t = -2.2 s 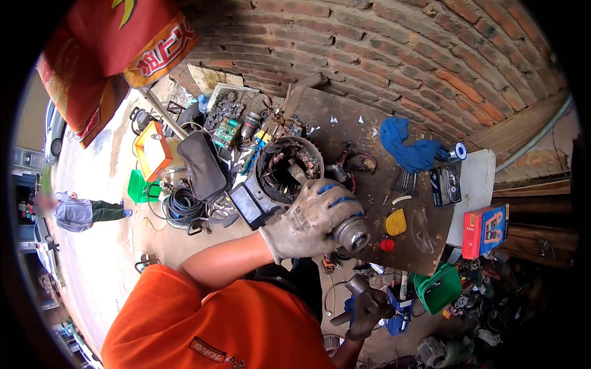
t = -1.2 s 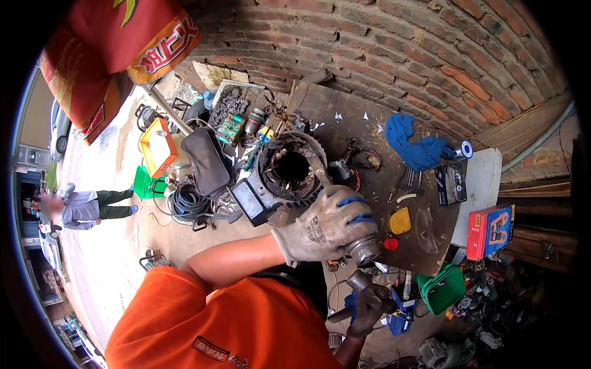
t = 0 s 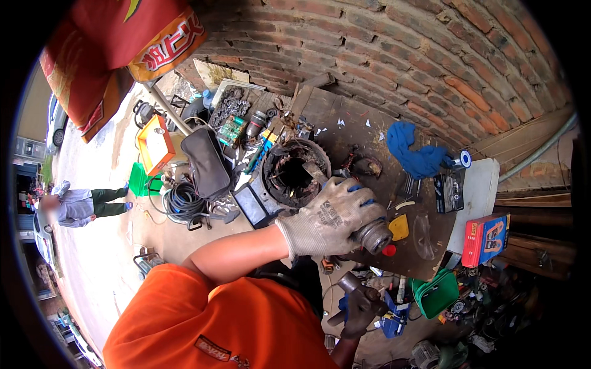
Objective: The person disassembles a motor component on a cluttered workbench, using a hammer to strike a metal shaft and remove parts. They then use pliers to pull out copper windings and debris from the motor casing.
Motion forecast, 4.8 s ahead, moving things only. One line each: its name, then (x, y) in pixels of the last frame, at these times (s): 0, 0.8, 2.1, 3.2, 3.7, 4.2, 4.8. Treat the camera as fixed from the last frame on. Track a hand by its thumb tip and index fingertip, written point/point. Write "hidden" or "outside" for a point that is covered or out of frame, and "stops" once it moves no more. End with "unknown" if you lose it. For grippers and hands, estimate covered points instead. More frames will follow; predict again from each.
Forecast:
steel chisel with thick cylindrical handle: (342, 203) (343, 204) (350, 195) (347, 199) (344, 202) (337, 206) (335, 198)
ball-peen hammer: (356, 301) (354, 302) (440, 300) (433, 309) (417, 303) (378, 279) (382, 284)
left hand: (358, 240)/(379, 214) (354, 241)/(377, 214) (368, 213)/(381, 190) (360, 224)/(376, 202) (354, 225)/(372, 207) (341, 234)/(365, 217) (341, 229)/(362, 214)
right hand: (349, 294)/(356, 296) (347, 296)/(354, 297) (439, 284)/(459, 266) (453, 299)/(452, 286) (423, 289)/(427, 282) (372, 270)/(391, 259) (372, 274)/(383, 267)

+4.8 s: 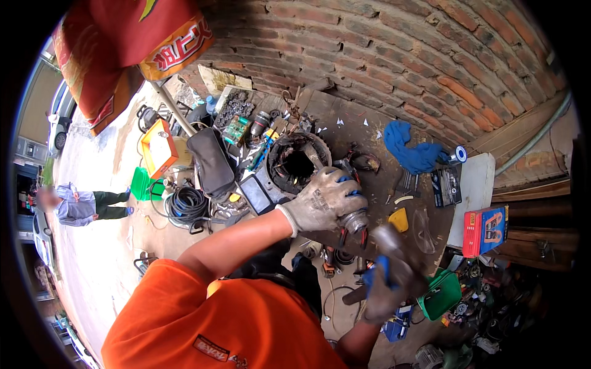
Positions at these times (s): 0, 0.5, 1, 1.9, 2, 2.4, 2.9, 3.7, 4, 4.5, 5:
steel chisel with thick cylindrical handle: (334, 190) (339, 198) (333, 187) (333, 188) (332, 188) (332, 187) (330, 185) (328, 187) (346, 239) (357, 229) (374, 216)
ball-peen hammer: (384, 275) (379, 282) (379, 284) (414, 282) (417, 283) (400, 273) (386, 269) (402, 282) (391, 276) (386, 275) (386, 274)
left hand: (341, 220)/(360, 203) (343, 232)/(364, 214) (351, 214)/(364, 192) (349, 215)/(364, 194) (349, 216)/(365, 195) (349, 214)/(362, 193) (343, 215)/(358, 193) (344, 218)/(359, 195) (361, 281)/(377, 274) (362, 267)/(372, 264) (370, 246)/(377, 238)
right hand: (374, 265)/(384, 258) (373, 276)/(390, 267) (377, 276)/(384, 270) (407, 275)/(423, 266) (406, 277)/(422, 267) (397, 265)/(412, 254) (378, 256)/(394, 244) (398, 275)/(419, 265) (387, 278)/(393, 275) (381, 277)/(398, 263) (384, 264)/(382, 259)

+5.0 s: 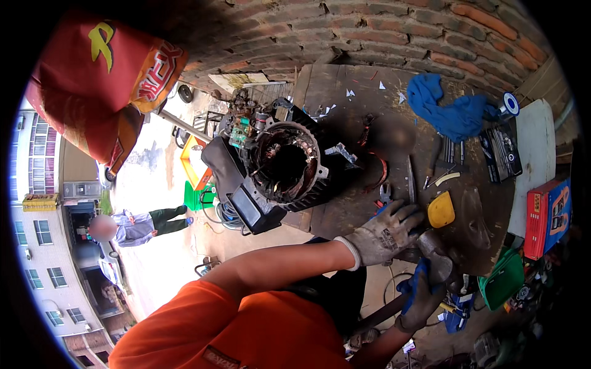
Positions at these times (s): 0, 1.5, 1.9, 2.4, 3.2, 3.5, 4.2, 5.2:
steel chisel with thick cylindrical handle: (413, 205) (406, 211) (406, 211) (406, 211) (406, 211) (406, 211) (406, 211) (328, 301)
ball-peen hammer: (421, 286) (442, 285) (424, 161) (422, 142) (411, 164) stops
finned motor casing with copper windings: (284, 166) (293, 161) (297, 162) (293, 164) (299, 174) (286, 178) stops
left hand: (407, 245)/(417, 234) (271, 144)/(256, 128) (267, 173)/(244, 139) (266, 200)/(251, 161) (347, 280)/(350, 228) (319, 258)/(331, 221) (233, 174)/(246, 163) (297, 128)/(306, 100)
right hand: (424, 269)/(424, 260) (433, 278)/(448, 263) (414, 157)/(430, 142) (413, 142)/(429, 124) (335, 139)/(342, 120) (375, 144)/(385, 123) (395, 237)/(423, 226) (313, 343)/(347, 313)

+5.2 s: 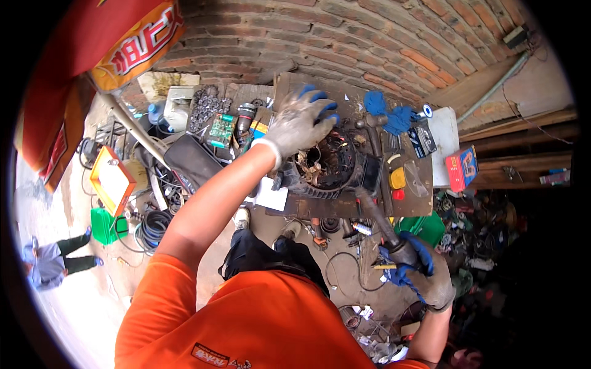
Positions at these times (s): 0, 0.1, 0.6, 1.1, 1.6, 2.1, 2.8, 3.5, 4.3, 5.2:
steel chisel with thick cylindrical handle: (390, 238) (378, 246) (357, 217) (349, 224) (334, 231) (369, 230) (354, 203) (379, 156) (371, 206) (354, 178)
finned motor casing with copper windings: (327, 161) (330, 166) (332, 169) (329, 168) (336, 171) (330, 165) (329, 162) (329, 162) (329, 162) (319, 163)
left hand: (331, 123)/(327, 102) (343, 134)/(336, 117) (346, 148)/(335, 127) (344, 141)/(334, 127) (353, 144)/(340, 131) (347, 136)/(336, 122) (310, 226)/(307, 207) (267, 166)/(262, 149) (276, 116)/(273, 105) (318, 159)/(285, 131)
right hand: (402, 268)/(404, 238) (390, 273)/(395, 237) (372, 249)/(378, 207) (355, 258)/(366, 218) (335, 259)/(353, 229) (384, 262)/(385, 232) (376, 230)/(376, 196) (379, 183)/(369, 166) (368, 234)/(370, 214) (373, 203)/(375, 172)

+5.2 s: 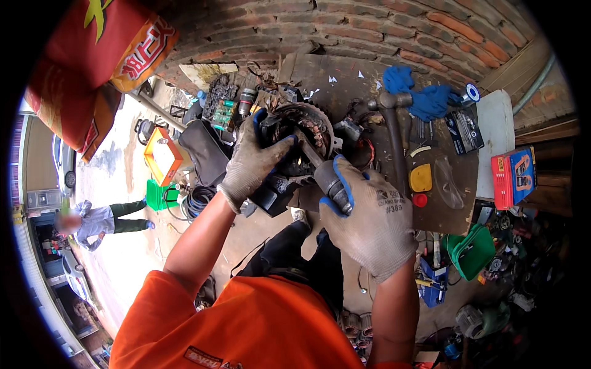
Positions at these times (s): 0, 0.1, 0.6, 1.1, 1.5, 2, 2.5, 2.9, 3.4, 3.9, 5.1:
steel chisel with thick cylindrical handle: (321, 168) (326, 170) (361, 133) (350, 125) (345, 106) (365, 111) (338, 123) (340, 126) (352, 134) (390, 144) (320, 161)
left hand: (290, 143)/(265, 114) (291, 143)/(266, 115) (286, 148)/(262, 116) (285, 153)/(259, 119) (286, 157)/(260, 122) (278, 159)/(257, 123) (276, 153)/(260, 120) (276, 156)/(260, 123) (278, 159)/(256, 125) (290, 143)/(261, 101) (356, 198)/(353, 143)
right hand: (329, 203)/(345, 161) (338, 206)/(355, 161) (396, 161)/(392, 115) (388, 136)/(375, 100) (387, 105)/(373, 86) (409, 114)/(389, 94) (380, 138)/(381, 125) (380, 142)/(377, 131) (389, 147)/(371, 122) (428, 166)/(424, 132) (351, 180)/(351, 163)

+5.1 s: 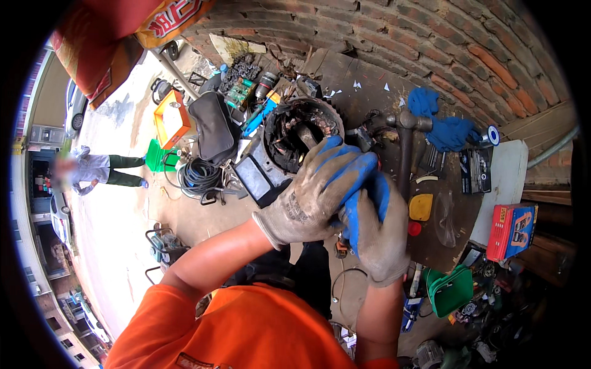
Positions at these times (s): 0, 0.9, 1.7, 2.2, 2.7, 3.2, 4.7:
steel chisel with thick cylindrical handle: (325, 164) (319, 177) (326, 168) (328, 167) (329, 166) (328, 171) (326, 176)
ball-peen hammer: (405, 159) (404, 157) (414, 232) (357, 251) (348, 246) (403, 342) (367, 291)
left hand: (352, 211)/(363, 155) (342, 221)/(355, 188) (342, 205)/(353, 178) (340, 201)/(356, 175) (342, 197)/(353, 171) (343, 200)/(355, 175) (347, 211)/(360, 183)
right hand: (352, 193)/(357, 174) (404, 163)/(421, 153) (423, 234)/(428, 214) (332, 269)/(349, 251) (341, 279)/(342, 271) (391, 360)/(382, 339) (365, 297)/(378, 281)

